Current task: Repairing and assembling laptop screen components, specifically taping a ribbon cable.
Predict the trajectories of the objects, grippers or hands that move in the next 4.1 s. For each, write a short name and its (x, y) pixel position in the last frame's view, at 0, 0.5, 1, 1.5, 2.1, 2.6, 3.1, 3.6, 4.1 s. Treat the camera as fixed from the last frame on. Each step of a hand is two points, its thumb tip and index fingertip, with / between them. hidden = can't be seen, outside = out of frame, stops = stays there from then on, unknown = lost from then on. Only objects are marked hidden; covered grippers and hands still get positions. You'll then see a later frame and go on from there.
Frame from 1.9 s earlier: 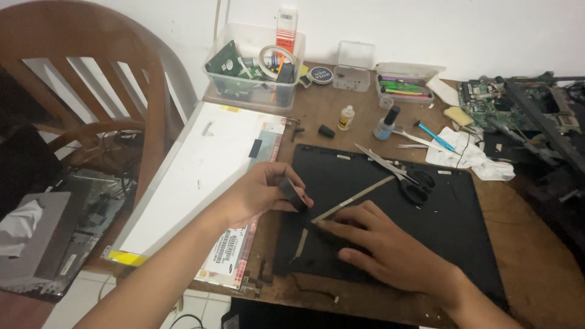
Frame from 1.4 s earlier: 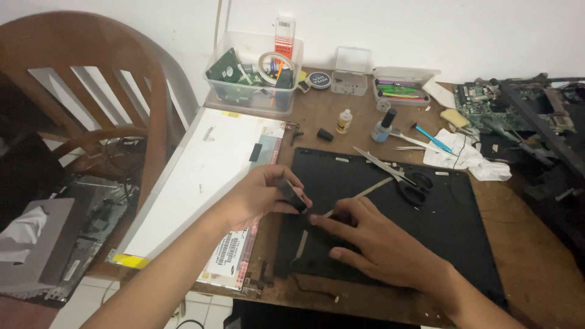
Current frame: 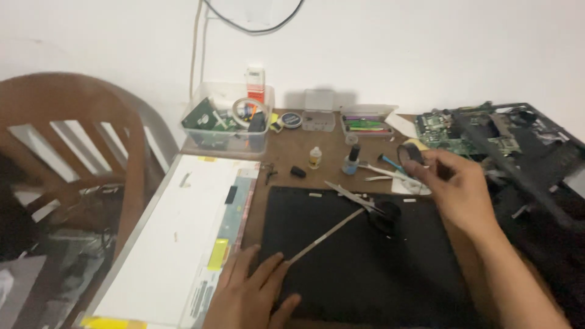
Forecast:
black tape roll: (409, 156) (397, 136) (389, 151) stops
black-handled scissors: (367, 206) (367, 206) (367, 206) (390, 202) (374, 216) (346, 205) (285, 204) (277, 206) (277, 203)
crumpled white paper wad: (276, 126) (276, 126) (276, 126) (276, 126) (276, 126) (276, 126) (276, 126) (278, 121) (300, 110)
yellow tape piece: (274, 118) (274, 118) (274, 118) (274, 118) (274, 118) (274, 118) (274, 118) (289, 114) (309, 108)
left hand: (290, 296)/(284, 267) (283, 293)/(288, 271) (290, 284)/(281, 257) (294, 273)/(283, 233) (374, 243)/(372, 230) (335, 221)/(339, 218) (271, 211)/(280, 207) (272, 204)/(271, 209) (272, 202)/(275, 206)
right hand: (408, 169)/(412, 167) (391, 148)/(394, 137) (383, 188)/(385, 177) (395, 226)/(401, 199) (368, 245)/(380, 229) (344, 243)/(363, 221) (317, 131)/(319, 133) (275, 126)/(272, 116) (304, 119)/(302, 105)

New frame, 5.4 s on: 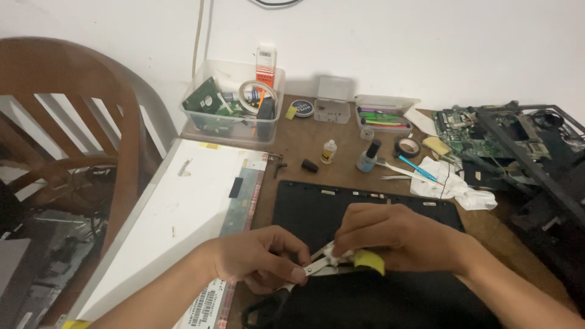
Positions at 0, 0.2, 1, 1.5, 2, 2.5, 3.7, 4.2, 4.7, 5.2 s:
black-handled scissors: (300, 274) (299, 272) (303, 258) (303, 253) stops
crumpled white paper wad: (336, 253) (356, 243) (424, 228) (415, 246) (433, 246) (431, 244) (409, 265) (406, 266) (411, 268) (426, 240)
yellow tape piece: (369, 261) (386, 249) (446, 236) (410, 267) (406, 270) (406, 270) (404, 286) (404, 290) hidden hidden
left hand: (300, 274)/(295, 279) (298, 273)/(293, 277) (299, 264)/(296, 268) (302, 250)/(298, 255) (303, 250)/(298, 259) stops
right hand: (356, 267)/(337, 254) (369, 258)/(355, 241) (436, 239)/(418, 215) (415, 254)/(405, 236) (433, 255)/(426, 242) (438, 267)/(428, 239) (409, 284)/(427, 275) (414, 299)/(407, 279) (424, 297)/(406, 272) (432, 259)/(424, 246)

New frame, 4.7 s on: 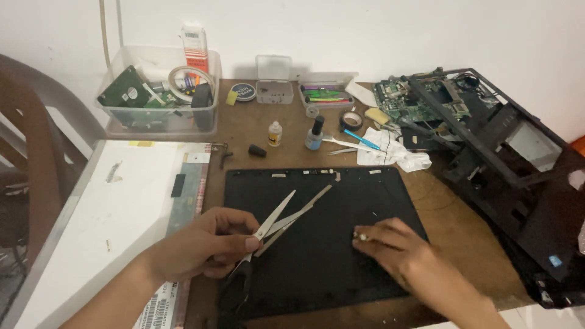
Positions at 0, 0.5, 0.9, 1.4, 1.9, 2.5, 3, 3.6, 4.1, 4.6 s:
black-handled scissors: (257, 239) (255, 240) (256, 241) (247, 228) (248, 216) (209, 170) (253, 207) (269, 217) (308, 211) (296, 200)
crumpled white paper wad: (360, 237) (371, 209) (310, 153) (242, 90) (233, 105) stops
left hand: (255, 240)/(250, 248) (255, 239)/(251, 251) (255, 240)/(248, 249) (243, 237)/(242, 242) (244, 226)/(247, 234) (209, 175)/(215, 175) (240, 218)/(243, 214) (248, 226)/(248, 207) (290, 238)/(303, 209) (278, 225)/(294, 196)
right hand: (373, 260)/(355, 241) (378, 224)/(370, 214) (383, 203)/(377, 189) (232, 84)/(233, 81) (218, 98)/(215, 89) (252, 84)/(260, 96) (294, 222)/(286, 207) (311, 225)/(297, 204) (323, 231)/(324, 199) (329, 212)/(327, 196)

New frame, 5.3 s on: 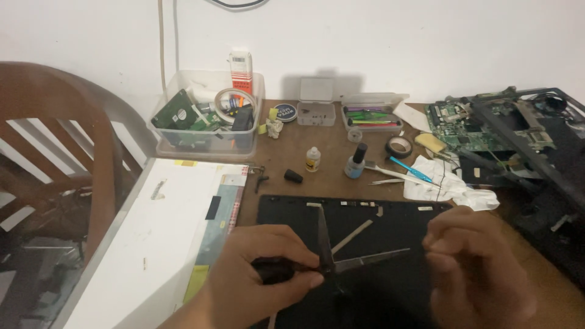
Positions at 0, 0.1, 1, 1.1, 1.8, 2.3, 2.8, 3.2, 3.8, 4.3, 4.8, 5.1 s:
black-handled scissors: (328, 268) (329, 268) (335, 271) (335, 273) (338, 285) (342, 285) (341, 313) (342, 315) (341, 313) (340, 309) (333, 312) (332, 318)
left hand: (314, 281)/(314, 267) (316, 283)/(314, 271) (326, 287)/(324, 277) (325, 287)/(324, 278) (328, 295)/(332, 291) (336, 298)/(337, 293) (333, 305)/(332, 311) (335, 308)/(333, 314) (333, 305)/(328, 314) (332, 299)/(329, 309) (326, 299)/(325, 308) (326, 303)/(324, 312)
right hand: (433, 253)/(440, 232) (435, 256)/(443, 238) (366, 272)/(379, 220) (362, 275)/(373, 223) (364, 279)/(359, 241) (352, 279)/(347, 238) (376, 295)/(341, 238) (353, 300)/(334, 234) (367, 275)/(358, 206) (354, 295)/(337, 216) (349, 301)/(332, 227) (354, 294)/(333, 226)

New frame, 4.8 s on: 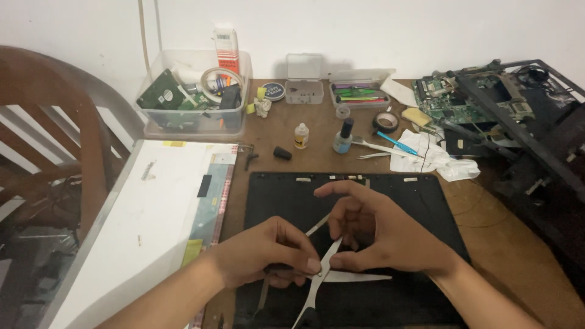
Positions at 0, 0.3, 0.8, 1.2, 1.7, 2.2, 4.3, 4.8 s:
black-handled scissors: (320, 274) (319, 280) (318, 281) (316, 278) (247, 173) (241, 170) (250, 172) (246, 171)
left hand: (313, 262)/(313, 271) (313, 266)/(312, 275) (311, 266)/(312, 275) (308, 266)/(307, 274) (233, 171)/(237, 182) (227, 168)/(234, 171) (240, 165)/(241, 173) (235, 162)/(235, 166)
right hand: (334, 262)/(317, 197) (339, 257)/(318, 196) (343, 249)/(321, 193) (339, 240)/(321, 187) (279, 106)/(293, 107) (241, 89)/(255, 89) unknown

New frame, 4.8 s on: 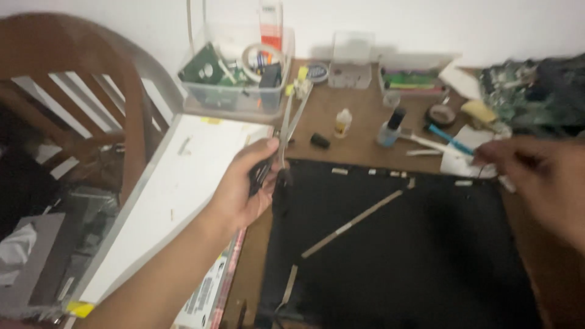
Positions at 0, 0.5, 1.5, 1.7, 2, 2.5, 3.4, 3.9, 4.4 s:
black-handled scissors: (282, 154) (274, 139) (326, 158) (383, 169) (424, 182) (508, 133) (549, 68) (499, 115) (497, 113)
left hand: (271, 143)/(270, 147) (263, 137)/(263, 146) (320, 159)/(324, 160) (370, 169)/(374, 171) (411, 177)/(407, 174) (283, 164)/(289, 160) (286, 172)/(282, 163) (318, 152)/(307, 129) (346, 136)/(327, 106)
right hand: (492, 153)/(487, 156) (318, 36)/(313, 29) (379, 208)/(364, 159) (384, 198)/(363, 172) (402, 200)/(385, 180) (491, 153)/(523, 124) (538, 84)/(565, 67) (502, 103)/(518, 90) (439, 139)/(438, 125)

